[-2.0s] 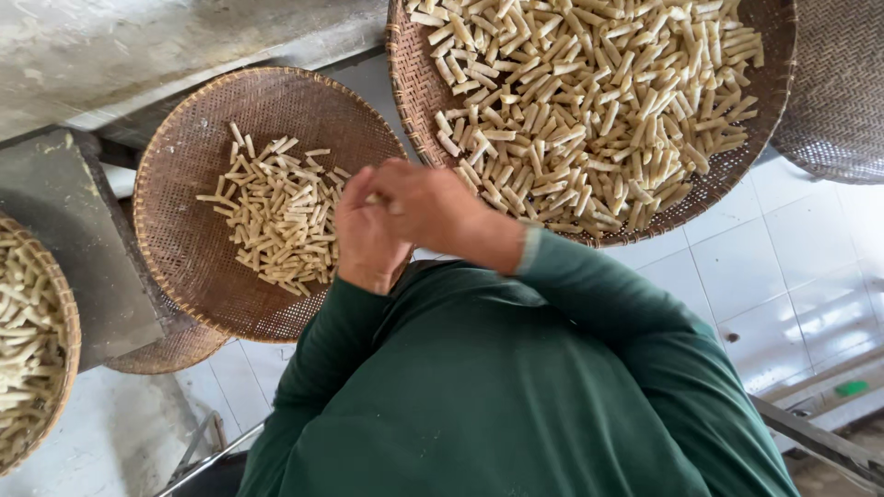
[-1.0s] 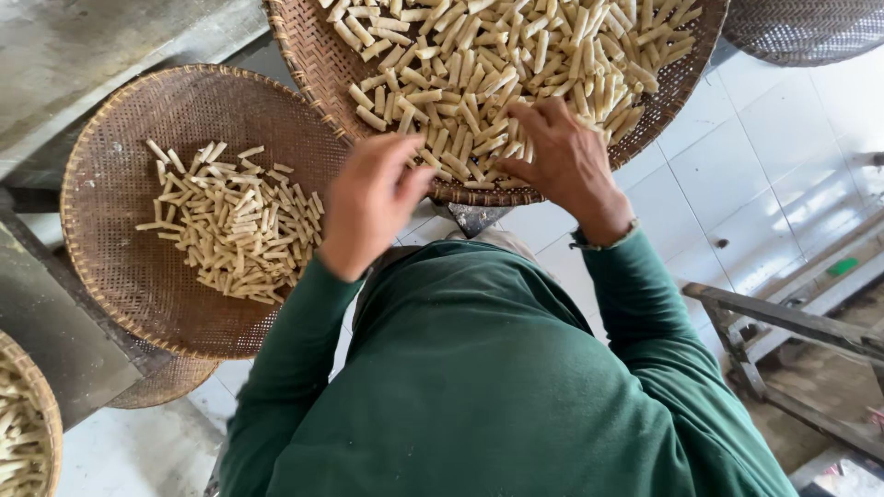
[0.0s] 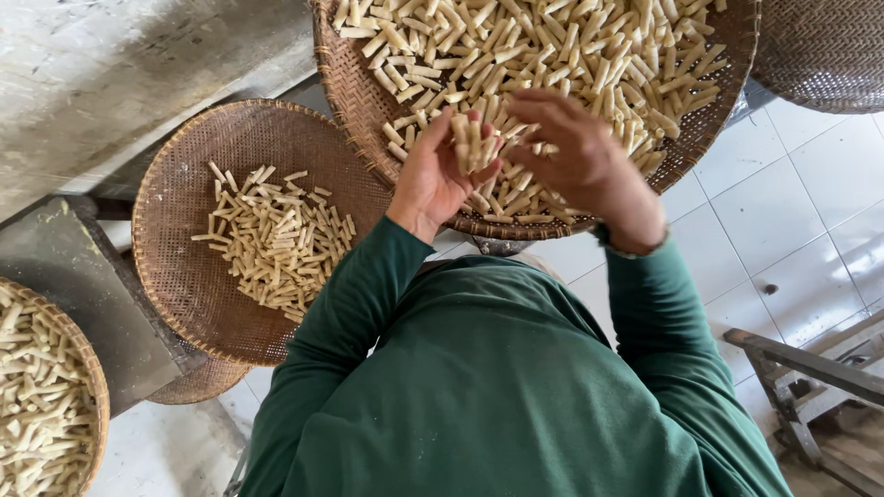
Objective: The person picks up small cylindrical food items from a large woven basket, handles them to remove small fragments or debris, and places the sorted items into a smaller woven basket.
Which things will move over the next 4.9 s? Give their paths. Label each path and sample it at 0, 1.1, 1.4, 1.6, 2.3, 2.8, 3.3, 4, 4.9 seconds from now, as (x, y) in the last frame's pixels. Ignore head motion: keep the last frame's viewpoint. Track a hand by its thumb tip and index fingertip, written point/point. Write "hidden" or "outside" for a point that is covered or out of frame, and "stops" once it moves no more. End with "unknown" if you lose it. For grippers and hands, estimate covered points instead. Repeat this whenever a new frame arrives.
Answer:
handful of pale snack sticks: (471, 142) (374, 143) (303, 200) (244, 253) hidden hidden hidden hidden hidden
left hand: (443, 110)/(474, 117) (347, 129)/(367, 106) (280, 177)/(307, 168) (218, 230)/(232, 227) (304, 204)/(289, 187) (252, 284)/(238, 278) (200, 297)/(191, 300) (196, 296)/(187, 301) (395, 169)/(397, 154)
right hand: (507, 159)/(508, 115) (495, 130)/(499, 118) (322, 234)/(305, 216) (347, 229)/(335, 215) (413, 169)/(408, 158) (497, 194)/(487, 185) (459, 193)/(453, 179) (459, 182)/(451, 173) (423, 182)/(423, 161)

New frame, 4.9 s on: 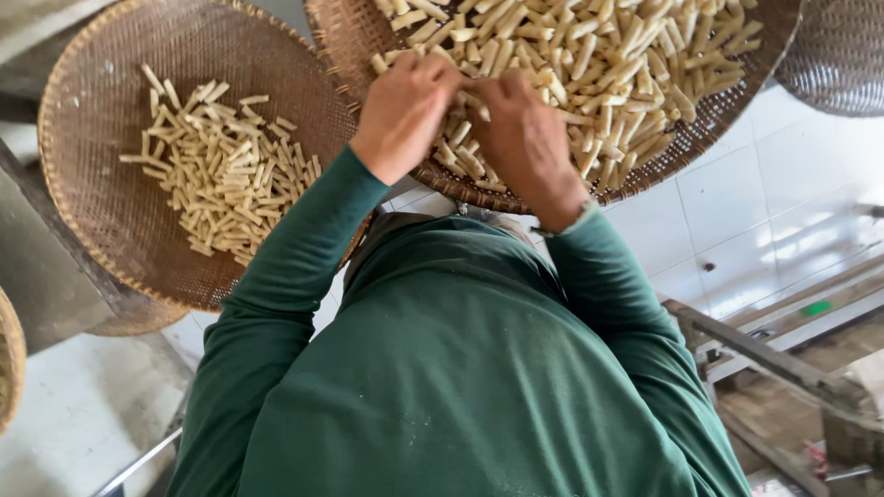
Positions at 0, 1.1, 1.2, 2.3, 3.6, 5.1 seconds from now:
left hand: (444, 95)/(450, 78) (535, 77)/(525, 55) (548, 83)/(543, 52) (377, 80)/(411, 81) (295, 128)/(272, 107) (509, 100)/(503, 88)
right hand: (476, 115)/(480, 90) (639, 80)/(637, 66) (618, 89)/(619, 71) (478, 120)/(479, 96) (488, 122)/(482, 101) (555, 125)/(549, 110)

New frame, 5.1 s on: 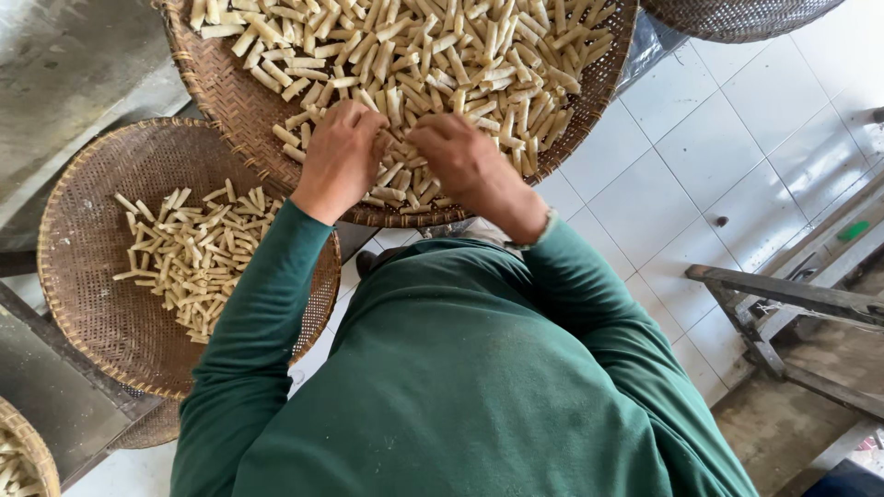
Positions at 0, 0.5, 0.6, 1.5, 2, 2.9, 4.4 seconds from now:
handful of pale snack sticks: hidden (498, 103) (478, 106) (199, 315) hidden hidden hidden
pale rolled snack stick: hidden hidden hidden hidden hidden (489, 186) (476, 102)
left hand: (388, 138)/(378, 130) (365, 121)/(364, 115) (362, 117)/(360, 104) (155, 305)/(167, 300) (186, 265)/(162, 253) (496, 193)/(505, 160) (484, 92)/(455, 80)
right hand: (423, 148)/(410, 138) (510, 87)/(499, 73) (491, 88)/(478, 77) (336, 126)/(339, 115) (370, 136)/(369, 115) (507, 194)/(511, 176) outside

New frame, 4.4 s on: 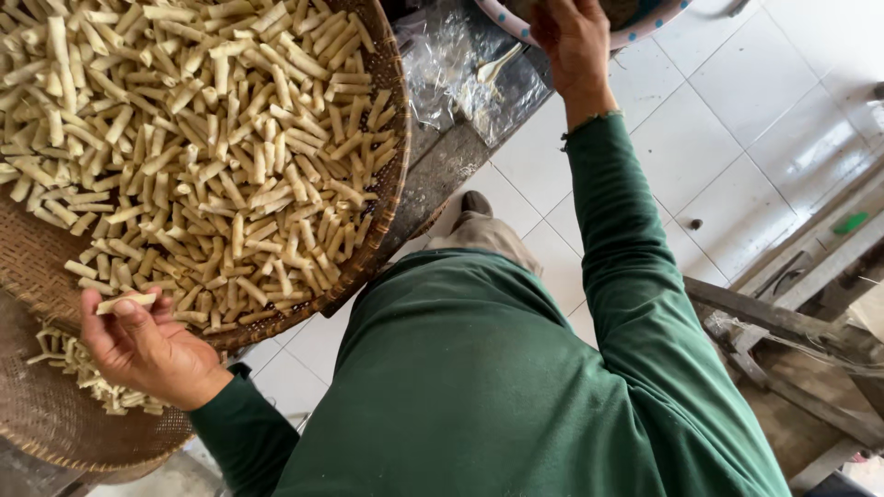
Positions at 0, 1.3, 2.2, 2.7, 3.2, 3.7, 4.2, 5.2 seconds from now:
pale rolled snack stick: (126, 302) (312, 237) (310, 226) (317, 219) (307, 226) (303, 236) (301, 219) (181, 316)
left hand: (121, 298)/(93, 288) (310, 233)/(281, 236) (310, 220)/(280, 220) (315, 213)/(288, 215) (306, 222)/(278, 227) (302, 233)/(273, 239) (300, 217)/(277, 217) (185, 316)/(190, 297)
right hand: outside outside outside outside outside outside outside (207, 315)/(169, 318)

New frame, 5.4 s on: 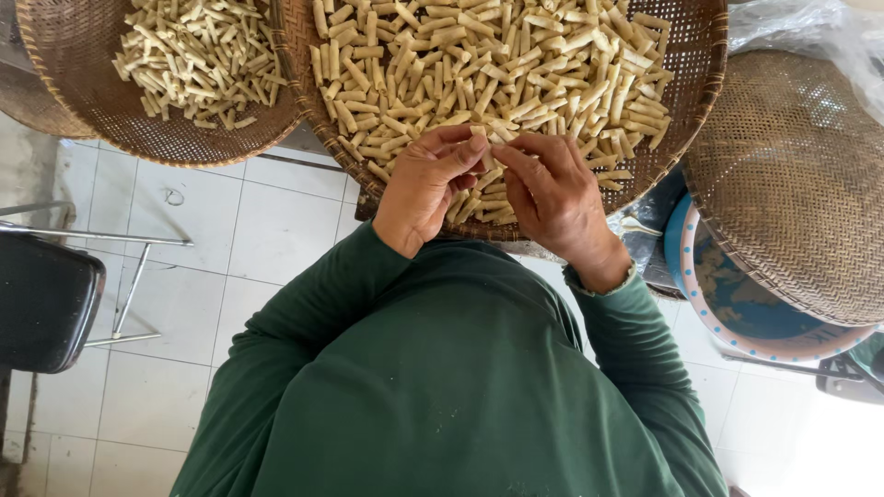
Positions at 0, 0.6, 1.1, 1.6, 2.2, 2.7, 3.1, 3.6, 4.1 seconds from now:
pale rolled snack stick: (481, 144) (477, 143) (392, 118) (207, 77) hidden hidden hidden hidden hidden
pale rolled snack stick: hidden hidden hidden hidden hidden hidden (572, 57) (536, 131) (485, 116)
small pale food scraps: hidden hidden (566, 193) (581, 198) (617, 207) (617, 191) (620, 193) (573, 153) (525, 113)
left hand: (475, 144)/(480, 135) (466, 137)/(474, 133) (384, 106)/(393, 95) (210, 61)/(198, 62) (452, 48)/(453, 45) (556, 74)/(550, 67) (573, 61)/(562, 58) (529, 143)/(537, 132) (475, 122)/(485, 117)
right hand: (514, 171)/(502, 147) (547, 159)/(531, 153) (549, 174)/(554, 159) (567, 180)/(575, 162) (610, 179)/(632, 160) (601, 170)/(631, 150) (597, 170)/(636, 146) (540, 155)/(594, 112) (503, 142)/(535, 104)

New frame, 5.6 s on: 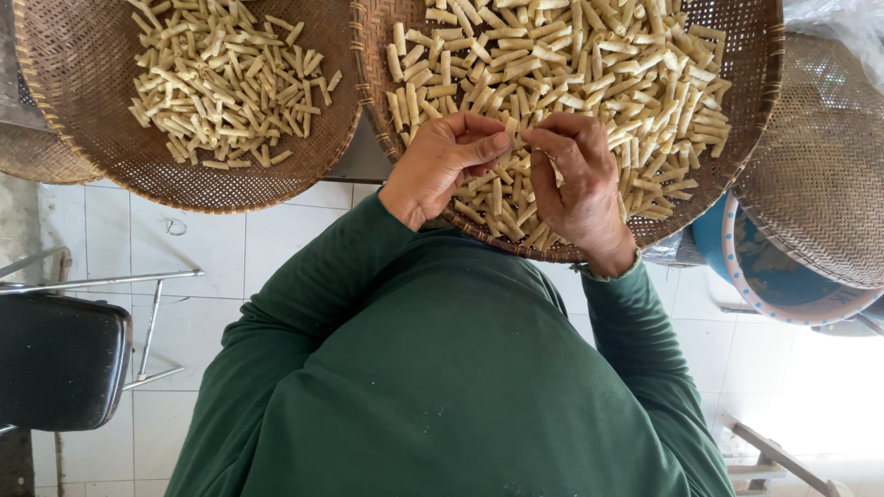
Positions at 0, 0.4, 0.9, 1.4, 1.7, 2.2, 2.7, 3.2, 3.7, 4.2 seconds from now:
pale rolled snack stick: (507, 139) (503, 140) (475, 120) (360, 82) hidden hidden hidden hidden hidden hidden
pale rolled snack stick: hidden hidden hidden hidden hidden hidden hidden hidden (589, 165) (539, 153)
left hand: (498, 141)/(501, 129) (493, 140)/(494, 131) (471, 124)/(476, 100) (351, 83)/(351, 65) (250, 84)/(231, 87) (217, 93)/(211, 89) (599, 12)/(618, 6) (641, 14)/(642, 17) (571, 176)/(577, 159) (537, 165)/(547, 149)
right hand: (540, 149)/(531, 135) (552, 146)/(542, 152) (569, 167)/(570, 163) (634, 199)/(641, 190) (624, 198)/(635, 184) (643, 199)/(659, 181) (639, 219)/(661, 205) (633, 228)/(659, 211) (582, 180)/(623, 151) (543, 171)/(581, 137)

